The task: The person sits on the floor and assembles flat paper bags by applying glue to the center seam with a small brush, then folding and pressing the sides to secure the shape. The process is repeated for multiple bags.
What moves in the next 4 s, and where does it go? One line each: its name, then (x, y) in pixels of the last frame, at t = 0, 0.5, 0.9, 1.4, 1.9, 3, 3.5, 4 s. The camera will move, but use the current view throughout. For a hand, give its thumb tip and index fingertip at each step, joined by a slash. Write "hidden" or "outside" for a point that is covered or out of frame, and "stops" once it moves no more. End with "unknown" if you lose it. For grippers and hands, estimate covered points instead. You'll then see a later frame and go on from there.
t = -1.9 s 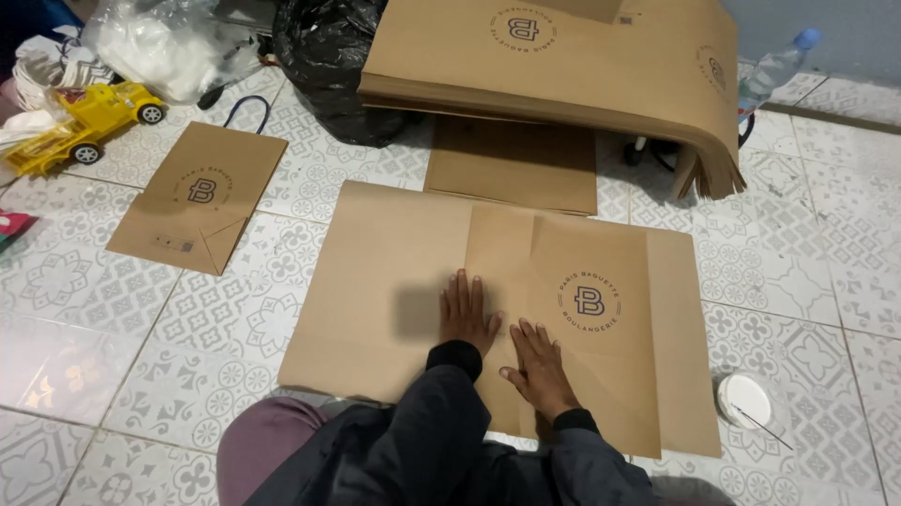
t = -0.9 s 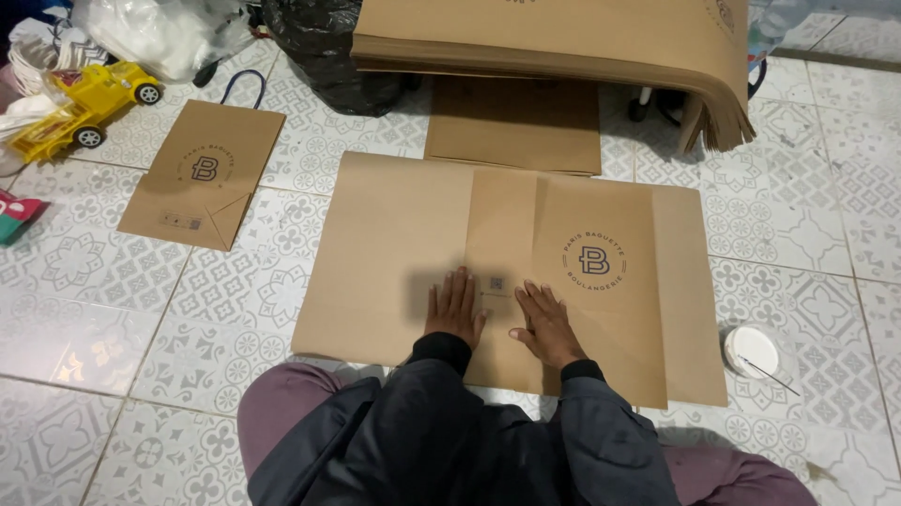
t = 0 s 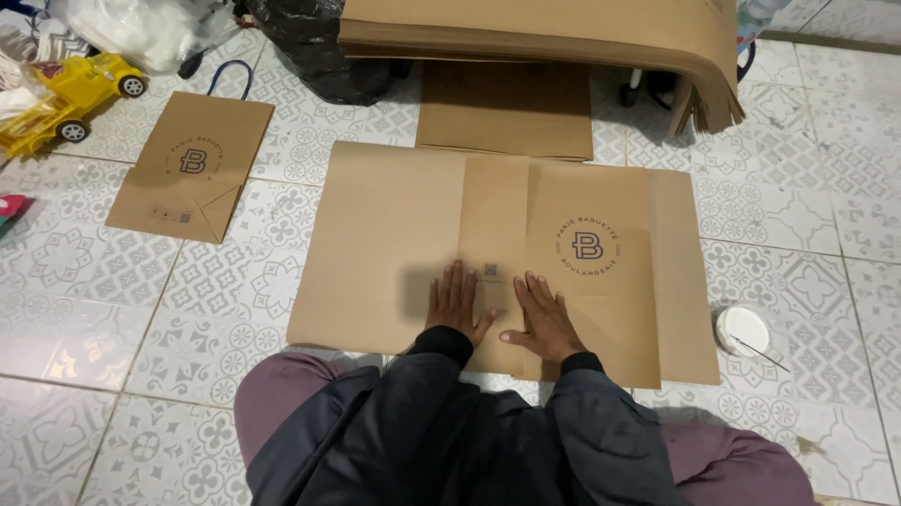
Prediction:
left hand: (497, 309)/(472, 273) (503, 312)/(477, 273) (502, 312)/(478, 274) (502, 312)/(477, 272) (496, 347)/(473, 304) (493, 245)/(473, 209) (500, 178)/(480, 149) (498, 258)/(471, 224)
right hand: (496, 337)/(516, 279) (509, 311)/(511, 280) (509, 311)/(514, 277) (511, 317)/(513, 286) (497, 332)/(507, 296) (500, 323)/(508, 286) (499, 323)/(509, 281) (506, 326)/(511, 283)

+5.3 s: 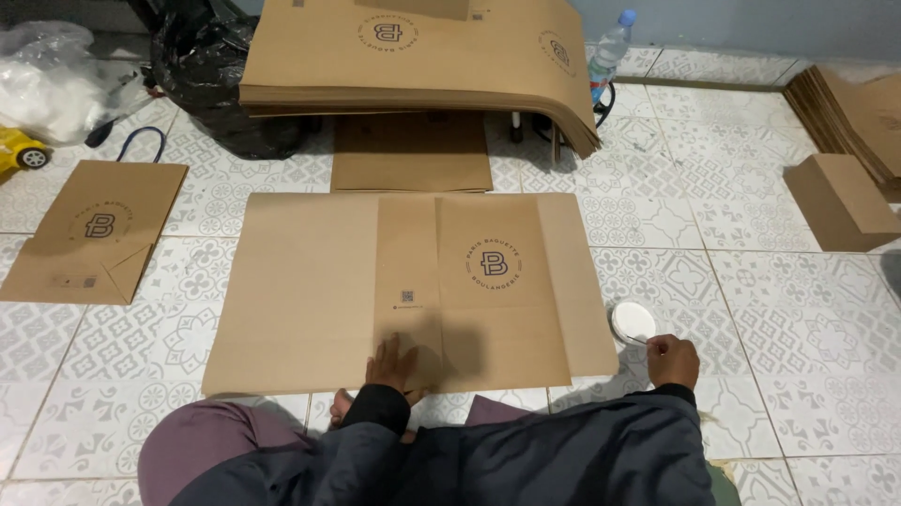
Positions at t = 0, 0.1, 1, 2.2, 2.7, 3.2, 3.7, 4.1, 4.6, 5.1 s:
unfinished brown paper bag with logo: (466, 290) (465, 292) (445, 293) (427, 283) (426, 283) (427, 282) (427, 283) (425, 283) (424, 284) (418, 281)
small thin glue brush: (642, 340) (644, 339) (654, 341) (644, 339) (646, 338) (644, 339) (644, 339) (647, 337) (640, 338) (538, 244)
left hand: (427, 384)/(415, 344) (407, 382)/(411, 362) (329, 372)/(280, 361) (392, 367)/(381, 328) (393, 366)/(381, 329) (394, 366)/(382, 328) (394, 367)/(383, 327) (393, 366)/(382, 328) (406, 368)/(396, 329) (421, 367)/(418, 325)
right hand: (651, 345)/(650, 344) (655, 345)/(653, 343) (667, 340)/(667, 348) (649, 344)/(649, 346) (655, 342)/(652, 343) (651, 342)/(650, 347) (652, 344)/(650, 345) (652, 342)/(650, 345) (645, 346)/(645, 350) (544, 257)/(544, 251)

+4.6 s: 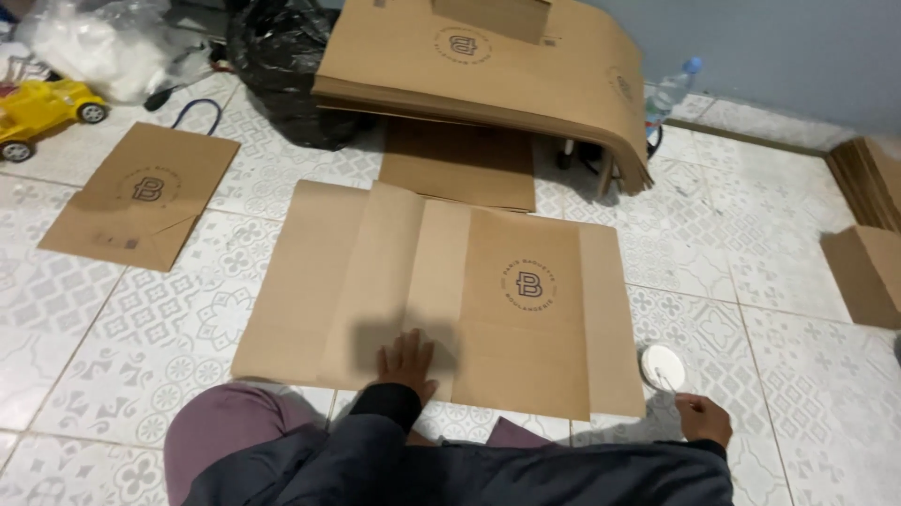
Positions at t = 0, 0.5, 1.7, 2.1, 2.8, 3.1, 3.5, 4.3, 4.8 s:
unfinished brown paper bag with logo: (465, 301) (459, 297) (462, 283) (465, 281) (464, 286) stops
small thin glue brush: (672, 388) (583, 279) (484, 236) (487, 212) (482, 253) (486, 221) (484, 255) (484, 255) (482, 307)
left hand: (436, 383)/(429, 342) (450, 384)/(454, 341) stops
right hand: (676, 397)/(675, 401) (587, 293)/(587, 286) (497, 234)/(490, 235) (500, 213)/(494, 212) (496, 249)/(489, 251) (498, 221)/(489, 220) (498, 258)/(491, 256) (497, 257)/(491, 256) (495, 306)/(487, 310)

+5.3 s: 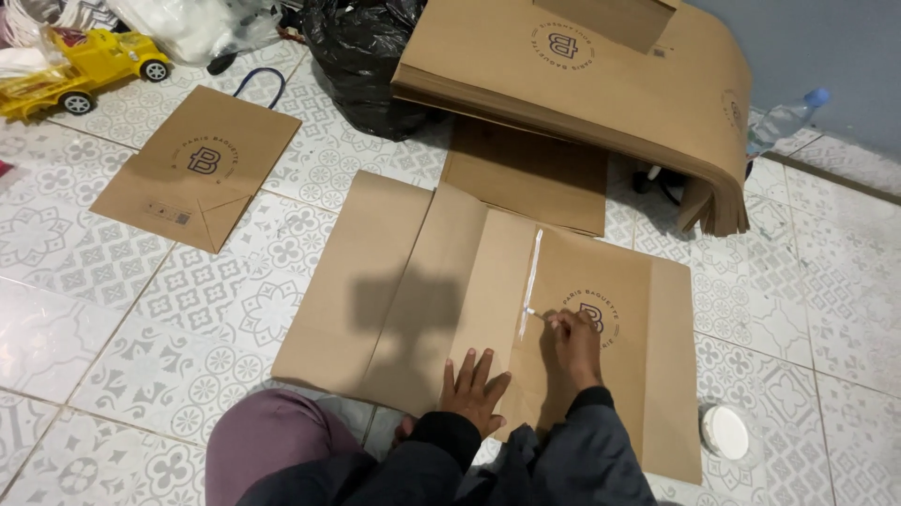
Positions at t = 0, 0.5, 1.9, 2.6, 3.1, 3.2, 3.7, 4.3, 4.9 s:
small thin glue brush: (543, 318) (530, 373) (523, 397) (530, 392) (531, 385) (531, 386) (526, 433) (732, 451) (728, 454)
left hand: (503, 422)/(508, 374) (497, 425)/(503, 379) (495, 430)/(499, 379) (497, 428)/(499, 380) (496, 434)/(500, 380) (495, 436)/(500, 381) (495, 449)/(504, 381) (496, 438)/(502, 374) (497, 435)/(503, 374)
right hand: (557, 321)/(553, 321) (542, 387)/(535, 376) (531, 412)/(524, 399) (548, 399)/(548, 404) (546, 392)/(543, 393) (549, 389)/(545, 393) (546, 447)/(534, 441) (745, 461)/(741, 454) (736, 467)/(733, 459)

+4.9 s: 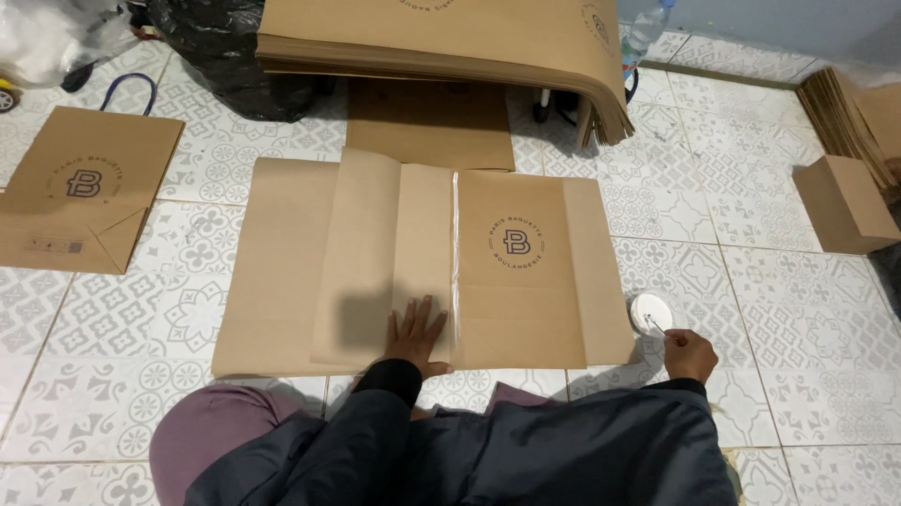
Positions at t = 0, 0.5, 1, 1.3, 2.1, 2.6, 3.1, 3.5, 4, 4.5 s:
unfinished brown paper bag with logo: (449, 264) (453, 265) (450, 263) (448, 264) (448, 264) (448, 265) (449, 264) (455, 266) (470, 266) (499, 267)
small thin glue brush: (662, 330) (671, 323) (474, 323) (478, 325) (477, 331) (476, 342) (475, 338) (571, 304) (652, 326) (661, 331)
left hand: (452, 367)/(446, 311) (447, 365)/(445, 314) (450, 365)/(444, 314) (449, 366)/(443, 314) (450, 366)/(443, 314) (449, 366)/(444, 314) (450, 366)/(445, 314) (382, 317)/(347, 281) (326, 287)/(328, 285) (405, 285)/(402, 267)
right hand: (670, 339)/(667, 334) (673, 332)/(673, 330) (487, 324)/(481, 322) (490, 326)/(483, 325) (490, 329)/(483, 330) (490, 338)/(480, 340) (482, 323)/(484, 331) (581, 320)/(578, 311) (659, 328)/(677, 340) (499, 319)/(499, 295)

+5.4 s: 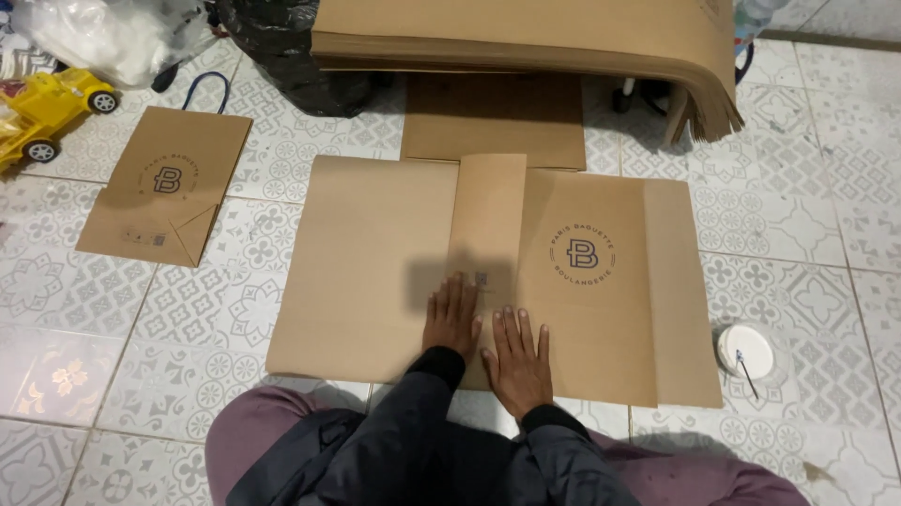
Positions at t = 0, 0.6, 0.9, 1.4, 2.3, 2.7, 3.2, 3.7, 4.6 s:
left hand: (480, 318)/(474, 284) (490, 236)/(477, 202) (490, 231)/(481, 198) (485, 203)/(479, 179) (488, 206)/(483, 181) (484, 274)/(473, 241) (482, 319)/(473, 285) (500, 349)/(495, 311) (492, 348)/(492, 303)
right hand: (485, 351)/(494, 315) (485, 341)/(496, 306) (486, 304)/(497, 268) (487, 245)/(498, 216) (491, 266)/(503, 234) (491, 289)/(504, 257) (490, 335)/(502, 301) (502, 341)/(505, 311) (496, 185)/(508, 164)

